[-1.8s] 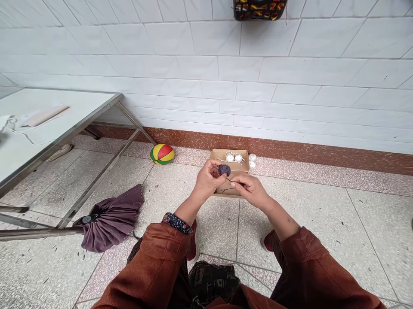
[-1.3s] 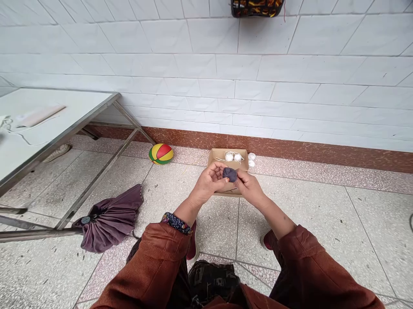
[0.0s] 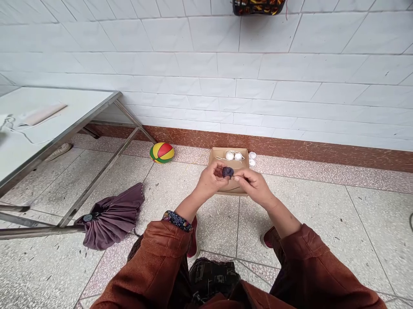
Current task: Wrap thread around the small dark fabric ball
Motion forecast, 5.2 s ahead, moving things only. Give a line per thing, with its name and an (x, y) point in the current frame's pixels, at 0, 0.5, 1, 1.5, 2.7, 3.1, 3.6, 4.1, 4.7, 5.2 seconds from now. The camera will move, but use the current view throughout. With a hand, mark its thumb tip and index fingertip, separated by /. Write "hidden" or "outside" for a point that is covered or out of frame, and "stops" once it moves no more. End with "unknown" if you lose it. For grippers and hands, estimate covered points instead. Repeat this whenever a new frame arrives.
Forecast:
small dark purple yarn ball: (227, 173) (227, 170) (236, 181) (228, 173) (239, 180) (228, 168) (229, 167) (239, 180) (241, 183) (225, 163)
left hand: (230, 179)/(227, 169) (229, 175)/(225, 165) (236, 188)/(235, 177) (232, 180)/(227, 171) (237, 185)/(236, 174) (230, 173)/(226, 164) (229, 171)/(226, 164) (236, 184)/(235, 174) (239, 187)/(236, 176) (227, 166)/(221, 160)
right hand: (235, 178)/(233, 181) (230, 180)/(230, 184) (240, 171)/(239, 177) (234, 179)/(233, 182) (244, 166)/(243, 172) (229, 182)/(228, 187) (233, 176)/(233, 181) (241, 169)/(241, 175) (241, 169)/(240, 175) (227, 184)/(228, 190)

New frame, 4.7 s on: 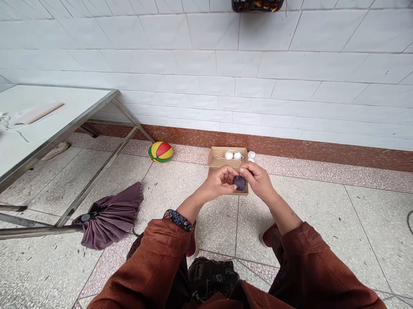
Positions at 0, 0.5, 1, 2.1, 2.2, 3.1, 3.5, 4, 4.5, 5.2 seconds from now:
small dark purple yarn ball: (239, 183) (224, 162) (234, 173) (220, 161) (215, 158) (227, 166) (235, 179) (224, 166) (235, 175) (238, 181)
left hand: (238, 187)/(235, 176) (225, 165)/(220, 160) (231, 176)/(230, 167) (217, 162)/(218, 158) (213, 159)/(213, 157) (226, 167)/(225, 162) (235, 184)/(233, 165) (228, 171)/(226, 163) (235, 183)/(238, 166) (237, 186)/(237, 164)
right hand: (240, 169)/(239, 175) (225, 184)/(226, 190) (238, 167)/(238, 173) (230, 177)/(229, 181) (229, 178)/(229, 183) (231, 176)/(230, 180) (238, 171)/(237, 176) (230, 179)/(229, 182) (239, 169)/(238, 173) (239, 169)/(239, 173)

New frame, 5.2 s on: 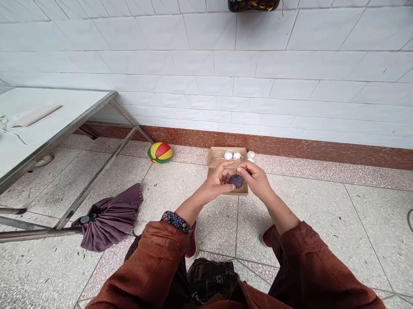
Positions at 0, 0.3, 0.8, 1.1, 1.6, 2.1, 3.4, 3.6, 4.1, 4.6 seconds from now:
small dark purple yarn ball: (236, 181) (227, 168) (235, 178) (233, 166) (240, 174) (236, 164) (228, 175) (226, 177) (228, 169) (222, 163)
left hand: (236, 187)/(236, 164) (228, 171)/(227, 165) (237, 182)/(237, 172) (234, 167)/(233, 160) (244, 179)/(242, 171) (238, 167)/(235, 158) (227, 184)/(232, 160) (224, 184)/(229, 158) (231, 176)/(228, 156) (223, 166)/(221, 154)
right hand: (238, 169)/(237, 173) (233, 174)/(232, 178) (240, 169)/(239, 173) (240, 169)/(240, 174) (246, 171)/(244, 174) (247, 173)/(245, 177) (237, 166)/(237, 169) (239, 163)/(238, 168) (235, 169)/(234, 173) (228, 179)/(229, 184)

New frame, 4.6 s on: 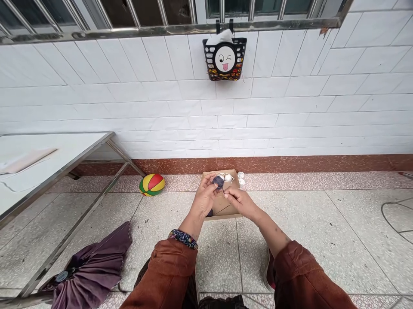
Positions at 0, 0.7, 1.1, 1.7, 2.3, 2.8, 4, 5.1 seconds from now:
small dark purple yarn ball: (218, 182) (221, 185) (227, 198) (223, 188) (224, 186) (231, 198) (223, 189) (222, 191)
left hand: (219, 184)/(216, 175) (222, 190)/(218, 175) (228, 203)/(228, 182) (226, 195)/(222, 178) (224, 189)/(221, 176) (232, 204)/(232, 182) (225, 193)/(224, 184) (226, 194)/(222, 183)
right hand: (225, 195)/(226, 200) (226, 192)/(227, 196) (230, 189)/(229, 192) (229, 194)/(230, 197) (228, 192)/(230, 196) (236, 185)/(236, 189) (229, 193)/(231, 197) (228, 195)/(229, 199)

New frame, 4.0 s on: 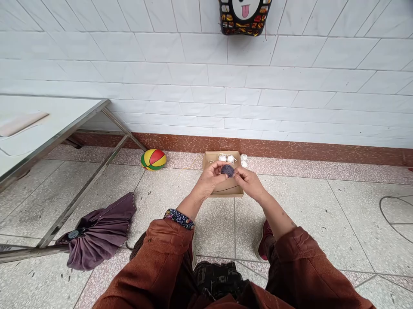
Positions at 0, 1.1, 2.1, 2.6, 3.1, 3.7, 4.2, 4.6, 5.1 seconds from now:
small dark purple yarn ball: (227, 171) (225, 172) (233, 182) (225, 170) (237, 184) (230, 179) (226, 171) (236, 183) (225, 174)
left hand: (229, 176)/(228, 166) (229, 176)/(226, 164) (234, 187)/(234, 166) (226, 171)/(225, 165) (236, 186)/(237, 164) (233, 181)/(231, 168) (227, 172)/(224, 163) (234, 186)/(237, 166) (230, 178)/(226, 162)
right hand: (232, 176)/(234, 180) (232, 178)/(232, 181) (240, 169)/(239, 173) (233, 177)/(234, 182) (238, 171)/(239, 175) (235, 175)/(234, 178) (231, 180)/(232, 184) (237, 171)/(237, 175) (230, 181)/(230, 185)

